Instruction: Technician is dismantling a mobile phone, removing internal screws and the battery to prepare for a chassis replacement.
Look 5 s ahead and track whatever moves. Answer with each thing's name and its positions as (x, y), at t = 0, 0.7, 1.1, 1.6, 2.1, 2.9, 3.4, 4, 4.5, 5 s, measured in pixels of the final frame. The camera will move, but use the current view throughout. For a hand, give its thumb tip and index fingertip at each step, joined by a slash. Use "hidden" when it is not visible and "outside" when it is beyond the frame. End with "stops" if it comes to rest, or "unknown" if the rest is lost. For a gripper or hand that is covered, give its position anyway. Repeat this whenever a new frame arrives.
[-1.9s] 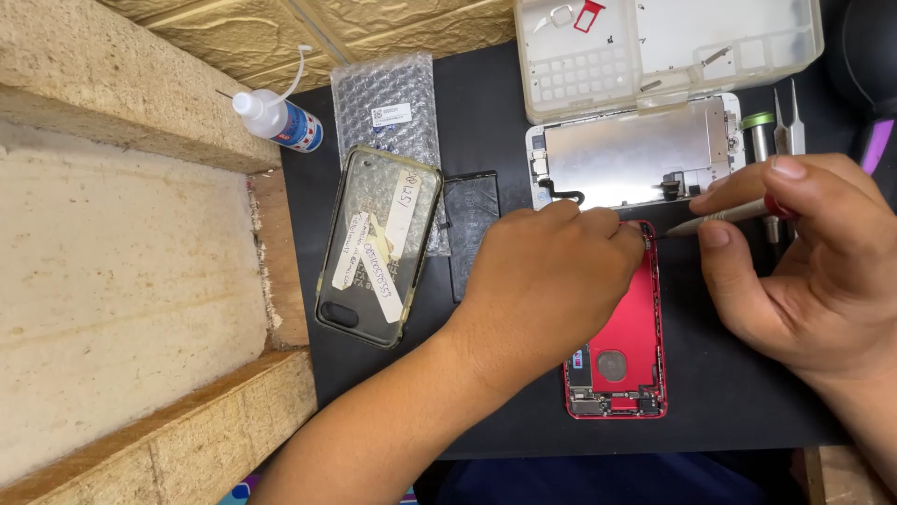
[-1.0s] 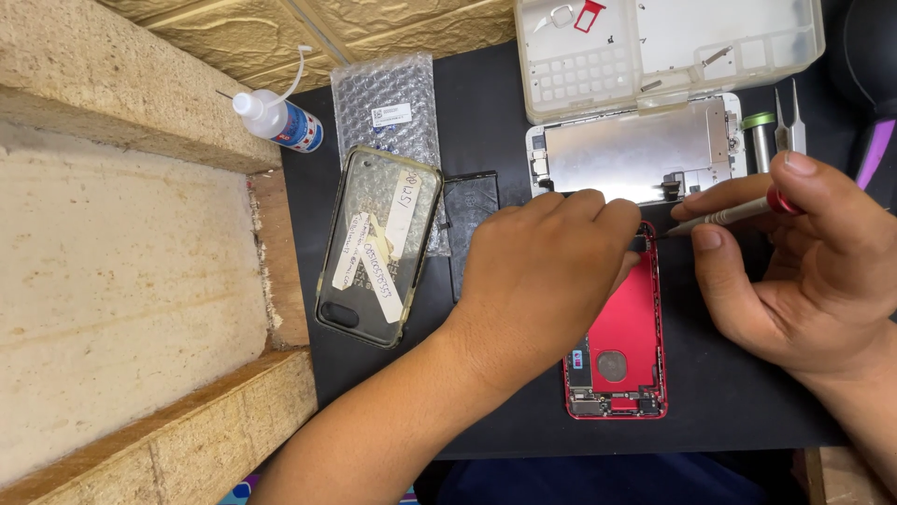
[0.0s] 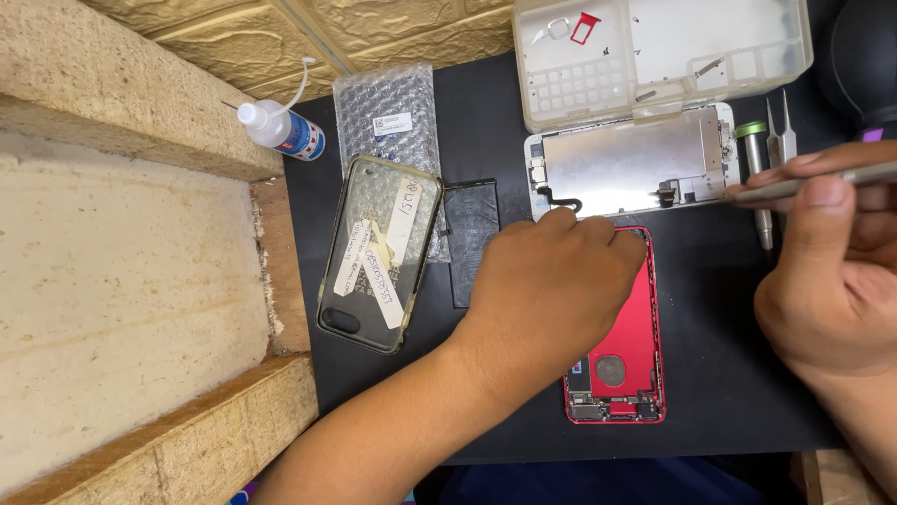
red phone chassis: (611, 325) (613, 328) (613, 326) (612, 328) (613, 327) (614, 328) (613, 327) (611, 325) (626, 332) (641, 337)
silver screwdriver with red cap: (820, 182) (827, 153) (829, 147) (817, 159) (780, 190) (781, 195) (780, 195) (819, 182) (830, 183) (813, 189)
left hand: (579, 269)/(603, 280) (568, 267)/(593, 280) (571, 267)/(597, 282) (592, 250)/(591, 266) (666, 276)/(641, 254) (663, 268)/(644, 273) (670, 283)/(639, 235) (583, 315)/(538, 301) (573, 321)/(556, 293) (694, 363)/(595, 297)
right hand: (835, 170)/(795, 175) (871, 140)/(842, 128) (851, 135)/(828, 129) (841, 146)/(813, 144) (777, 180)/(874, 101) (770, 191)/(867, 109) (765, 191)/(860, 109) (840, 171)/(819, 166) (887, 173)/(853, 161) (828, 180)/(816, 171)

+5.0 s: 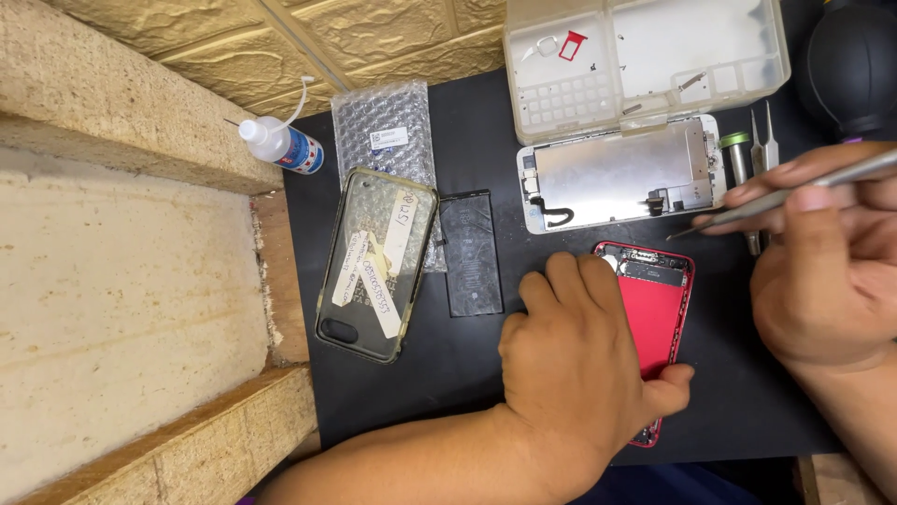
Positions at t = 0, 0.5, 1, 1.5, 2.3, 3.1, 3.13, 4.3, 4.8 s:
red phone chassis: (631, 341) (608, 315) stops
silver screwdriver with red cap: (789, 195) (759, 191) (737, 190) (732, 194) (697, 242) (704, 237) (706, 237) (705, 239) (834, 181)
left hand: (684, 366)/(585, 303) (616, 358)/(602, 261) (623, 363)/(581, 276) (621, 363)/(579, 278) (623, 361)/(587, 283) (623, 362)/(593, 288) (623, 360)/(592, 288) (630, 361)/(591, 287) (625, 354)/(586, 292)
right hand: (802, 186)/(792, 178) (757, 184)/(847, 109) (734, 188)/(810, 112) (727, 197)/(796, 123) (656, 243)/(723, 215) (661, 239)/(735, 210) (672, 238)/(733, 208) (684, 230)/(733, 216) (852, 173)/(796, 194)

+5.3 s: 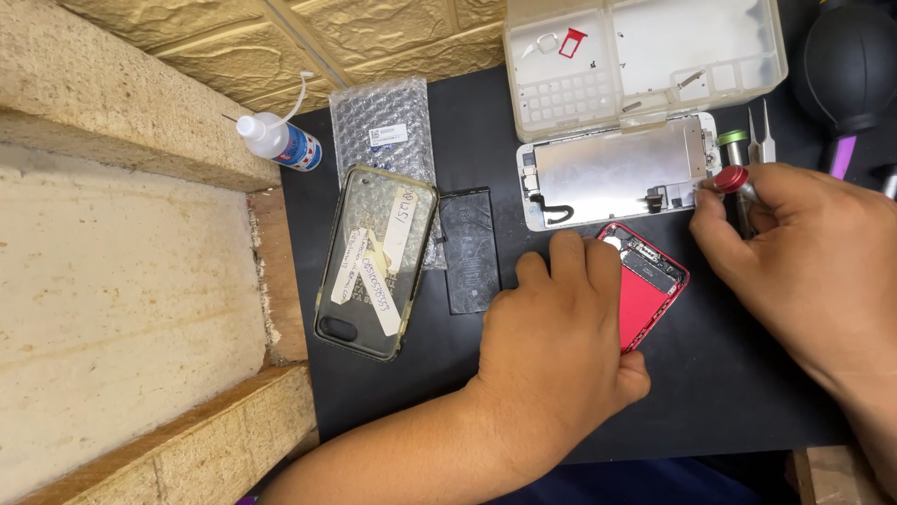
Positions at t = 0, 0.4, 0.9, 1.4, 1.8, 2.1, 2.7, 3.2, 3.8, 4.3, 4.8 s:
red phone chassis: (605, 310) (606, 311) (598, 327) (602, 335) (602, 333) (602, 333) (599, 336) (595, 335) (595, 334) (589, 332) (604, 329)
silver screwdriver with red cap: (743, 189) (739, 189) (692, 234) (726, 241) (725, 236) (724, 236) (738, 229) (691, 245) (700, 233) (672, 251) (691, 239)
left hand: (625, 352)/(586, 286) (621, 351)/(584, 284) (634, 352)/(559, 245) (642, 237)/(633, 287) (648, 229)/(650, 239) (645, 231)/(631, 249) (623, 225)/(647, 236) (596, 257)/(604, 277) (593, 251)/(600, 264) (580, 256)/(591, 260) (580, 261)/(589, 258)
right hand: (715, 189)/(756, 242) (711, 189)/(757, 243) (682, 242)/(687, 225) (681, 233)/(689, 241) (679, 236)/(680, 234) (675, 239)/(675, 228) (678, 236)/(690, 236) (658, 252)/(661, 244) (663, 230)/(676, 230) (651, 263)/(646, 251) (678, 247)/(674, 226)

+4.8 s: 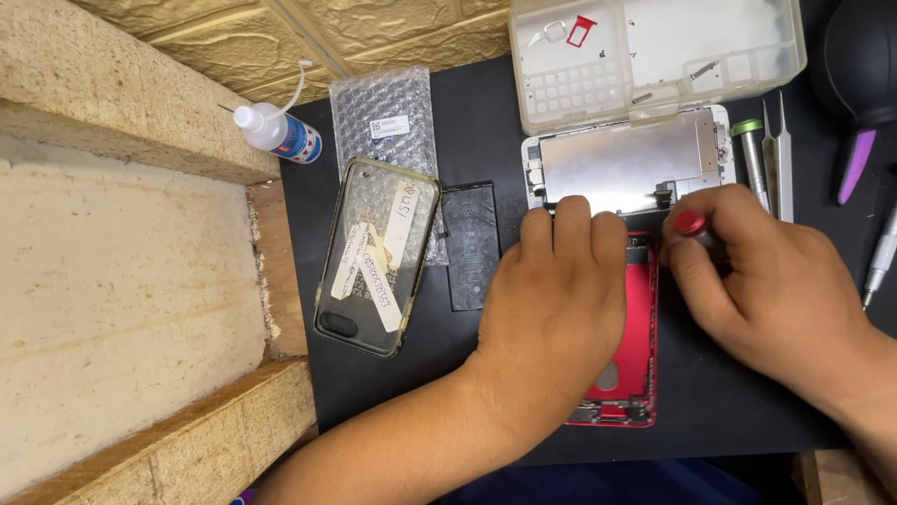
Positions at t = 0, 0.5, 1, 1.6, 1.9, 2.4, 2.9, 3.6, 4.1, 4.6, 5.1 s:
red phone chassis: (610, 328) (629, 329) stops
silver screwdriver with red cap: (701, 236) (668, 249) (668, 250) (667, 249) (673, 246) (674, 248) (672, 249) (805, 227) (832, 161) (820, 155) (811, 149)
left hand: (586, 258)/(596, 255) (592, 247)/(598, 255) (561, 262)/(573, 275) (578, 260)/(581, 273) (583, 254)/(580, 275) (586, 254)/(585, 270) (576, 253)/(584, 268) (564, 262)/(587, 264) (562, 261)/(581, 268) (556, 263)/(578, 266) (554, 265)/(575, 267)
right hand: (687, 244)/(683, 222) (663, 259)/(649, 238) (662, 258)/(650, 239) (656, 256)/(643, 237) (652, 251)/(646, 234) (655, 253)/(645, 236) (659, 255)/(645, 237) (788, 230)/(738, 207) outside/(809, 149) (855, 125)/(798, 137) (845, 121)/(791, 135)

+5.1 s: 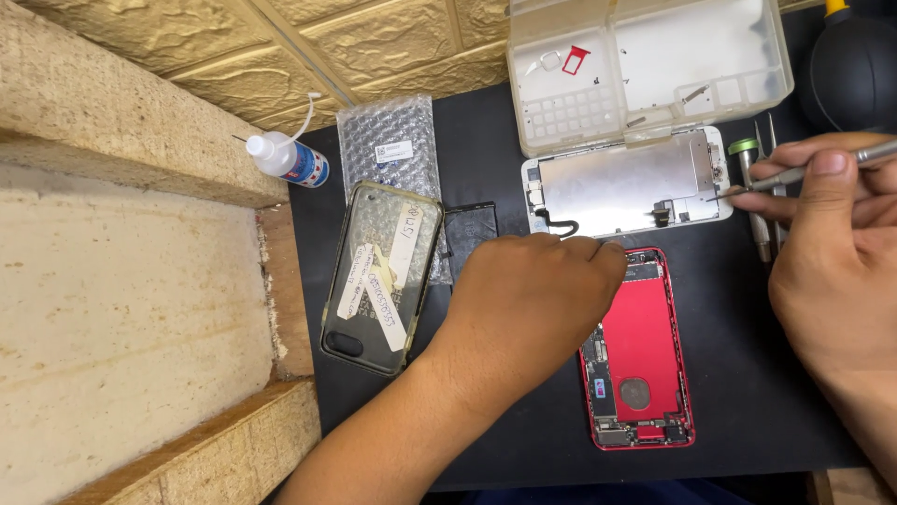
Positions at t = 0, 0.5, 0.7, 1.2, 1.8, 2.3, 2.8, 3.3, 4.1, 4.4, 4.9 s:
silver screwdriver with red cap: (806, 171) (808, 225) (699, 278) (672, 268) (682, 261) (813, 179) (806, 175) (797, 196) (781, 194) (779, 196) (750, 234)
left hand: (557, 285)/(579, 288) (525, 290)/(572, 283) (539, 276)/(568, 274) (537, 276)/(573, 271) (543, 281)/(572, 277) (523, 288)/(571, 280) (524, 288)/(572, 280) (557, 277)/(566, 287) (579, 261)/(567, 285) (576, 265)/(567, 284) (598, 264)/(573, 286)
right hand: (836, 145)/(785, 158) (859, 218)/(802, 205) (666, 303)/(760, 263) (658, 296)/(693, 248) (665, 283)/(710, 227) (857, 155)/(817, 153) (842, 152)/(805, 154) (825, 177)/(794, 173) (791, 169)/(754, 181) (801, 172)/(774, 183) (741, 241)/(828, 180)

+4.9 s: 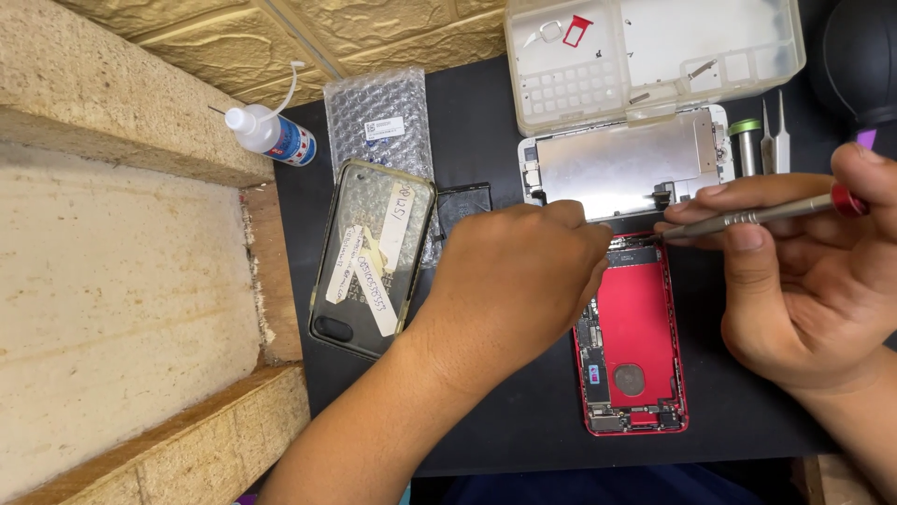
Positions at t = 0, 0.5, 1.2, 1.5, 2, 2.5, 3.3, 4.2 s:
silver screwdriver with red cap: (754, 216) (754, 207) (743, 201) (739, 201) (722, 218) (692, 247) (672, 242) (677, 233)
left hand: (594, 248)/(567, 270) (600, 268)/(572, 270) (589, 259)/(572, 273) (589, 259)/(572, 273) (595, 254)/(571, 271) stops
right hand: (744, 224)/(840, 158) (756, 213)/(852, 137) (744, 205)/(823, 132) (741, 207)/(818, 135) (721, 227)/(799, 159) (676, 264)/(742, 220) (649, 249)/(699, 213) (667, 252)/(723, 196)

